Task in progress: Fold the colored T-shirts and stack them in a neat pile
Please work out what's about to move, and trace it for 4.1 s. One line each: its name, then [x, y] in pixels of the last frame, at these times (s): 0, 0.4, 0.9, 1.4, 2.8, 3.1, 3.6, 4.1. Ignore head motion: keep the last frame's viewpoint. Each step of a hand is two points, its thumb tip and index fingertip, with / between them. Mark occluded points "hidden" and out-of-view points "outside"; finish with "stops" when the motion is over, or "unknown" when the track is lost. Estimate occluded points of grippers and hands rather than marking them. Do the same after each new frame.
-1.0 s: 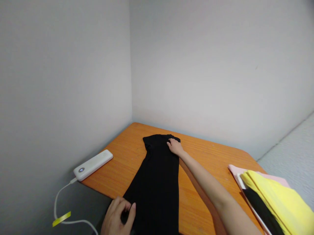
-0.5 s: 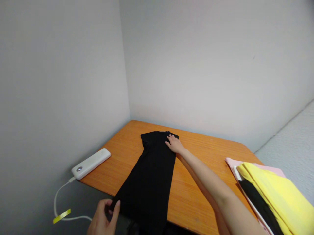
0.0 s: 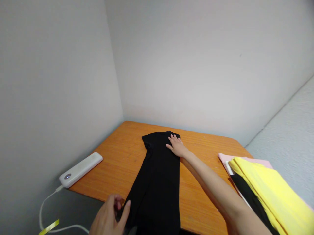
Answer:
black T-shirt: [158, 180] [157, 177] [161, 176] [163, 177] [158, 167] [158, 168] [158, 177] [160, 173]
left hand: [129, 201]/[123, 204] [152, 154]/[146, 156] [149, 150]/[146, 149] [162, 169]/[157, 155] [142, 135]/[141, 138] [146, 132]/[142, 136] [160, 136]/[161, 138] [168, 149]/[167, 141]
right hand: [166, 145]/[169, 138] outside/[158, 190] outside/[168, 205] [163, 207]/[167, 175] [154, 147]/[158, 138] [153, 149]/[158, 138] [146, 161]/[152, 150] [143, 196]/[134, 196]

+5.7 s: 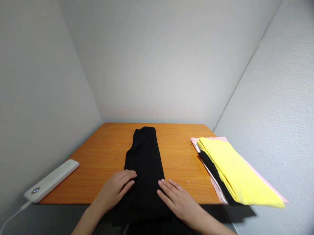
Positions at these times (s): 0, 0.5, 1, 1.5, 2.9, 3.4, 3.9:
black T-shirt: [145, 173] [145, 173] [153, 178] [151, 166] [155, 175] [155, 170] [201, 170]
left hand: [133, 184]/[138, 176] [116, 216]/[132, 202] unknown
right hand: [172, 200]/[157, 192] [180, 210]/[160, 198] [182, 187]/[179, 191] [164, 143]/[166, 147] [160, 179]/[164, 161] [168, 186]/[175, 178] [227, 171]/[233, 171]

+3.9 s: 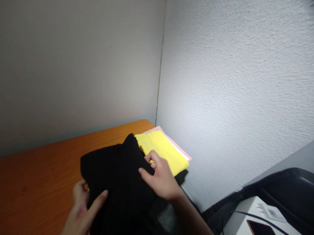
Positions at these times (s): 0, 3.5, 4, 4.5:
pink T-shirt: [171, 141] outside outside [111, 168]
right hand: [142, 171]/[147, 167] outside outside [132, 144]/[134, 145]

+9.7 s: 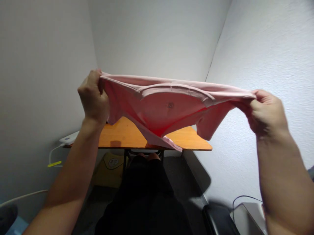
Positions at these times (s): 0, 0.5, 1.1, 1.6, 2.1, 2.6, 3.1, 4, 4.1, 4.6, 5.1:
pink T-shirt: [167, 111] [171, 144] [154, 146] [154, 146] [153, 144] [157, 141] [155, 138] [153, 141] [153, 141] [152, 144] [153, 139]
right hand: [243, 93]/[238, 95] [237, 89]/[239, 85] [172, 117]/[174, 110] [170, 127]/[172, 125] [170, 123]/[173, 121] [186, 132]/[188, 136] [190, 138]/[190, 141] [166, 127]/[168, 125] [166, 126]/[168, 124] [167, 124]/[169, 123] [183, 123]/[187, 122]

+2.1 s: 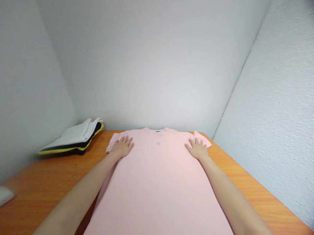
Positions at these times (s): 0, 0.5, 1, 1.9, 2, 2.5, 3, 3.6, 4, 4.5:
pink T-shirt: [158, 183] [164, 189] [162, 195] [158, 183] [157, 181] [156, 186] [158, 187] [160, 185] stops
left hand: [133, 144]/[132, 138] [91, 179]/[83, 189] [89, 194]/[90, 201] [122, 153]/[121, 150] [116, 150]/[115, 146] [113, 146]/[112, 142] [123, 147]/[119, 141] [126, 145]/[122, 139] [135, 157]/[133, 147] [135, 207]/[132, 182]
right hand: [186, 144]/[190, 139] [229, 179]/[234, 187] [252, 209]/[253, 218] [179, 155]/[182, 148] [179, 153]/[182, 146] [181, 149]/[184, 144] [211, 146]/[216, 144] [192, 145]/[195, 140] [187, 159]/[192, 147] [221, 228]/[218, 193]

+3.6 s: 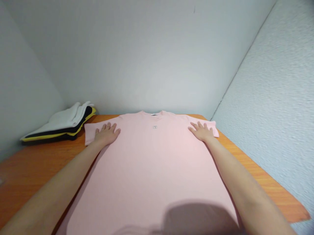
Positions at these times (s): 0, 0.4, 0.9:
left hand: [119, 130]/[115, 124] [129, 142]/[126, 131] [129, 188]/[126, 165]
right hand: [189, 128]/[192, 123] [184, 142]/[189, 130] [213, 203]/[213, 172]

